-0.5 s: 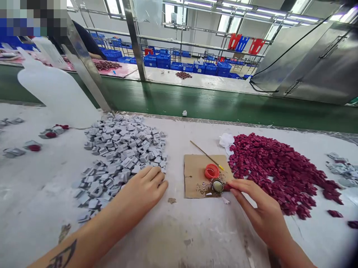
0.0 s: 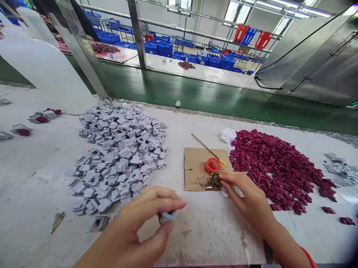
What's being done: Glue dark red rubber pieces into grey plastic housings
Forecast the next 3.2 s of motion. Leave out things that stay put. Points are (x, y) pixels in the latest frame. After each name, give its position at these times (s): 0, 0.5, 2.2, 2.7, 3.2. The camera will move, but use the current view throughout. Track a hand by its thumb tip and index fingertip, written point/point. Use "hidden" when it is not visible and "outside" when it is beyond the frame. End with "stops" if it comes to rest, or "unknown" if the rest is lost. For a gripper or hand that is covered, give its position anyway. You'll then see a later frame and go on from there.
grey plastic housing: (167, 216) (186, 238) (196, 109) (199, 99) (199, 99)
dark red rubber piece: (219, 178) (200, 237) (199, 110) hidden hidden
left hand: (164, 217)/(188, 209) (189, 248)/(187, 230) (203, 116)/(200, 113) (199, 91)/(193, 98) (160, 166)/(166, 162)
right hand: (226, 183)/(219, 179) (212, 242)/(203, 237) unknown

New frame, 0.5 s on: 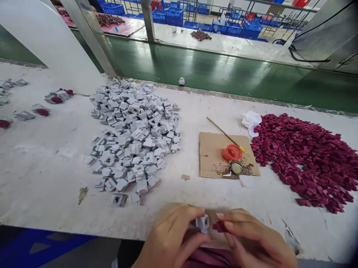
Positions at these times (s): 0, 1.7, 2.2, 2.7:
grey plastic housing: (202, 223) (218, 85) (221, 73) (221, 73)
dark red rubber piece: (220, 226) (222, 86) hidden hidden
left hand: (207, 234)/(204, 217) (226, 93)/(223, 90) (222, 61)/(213, 73) (174, 151)/(181, 147)

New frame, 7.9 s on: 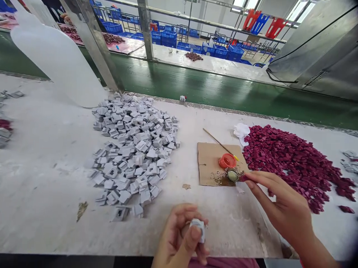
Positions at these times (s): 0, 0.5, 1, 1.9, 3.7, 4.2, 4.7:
grey plastic housing: hidden hidden (201, 228) (197, 230) (211, 111) stops
dark red rubber piece: (244, 178) (233, 174) (235, 216) (201, 231) (215, 111) stops
right hand: (249, 184)/(243, 176) (242, 180)/(232, 175) (242, 221)/(238, 215) (212, 246)/(200, 237) unknown

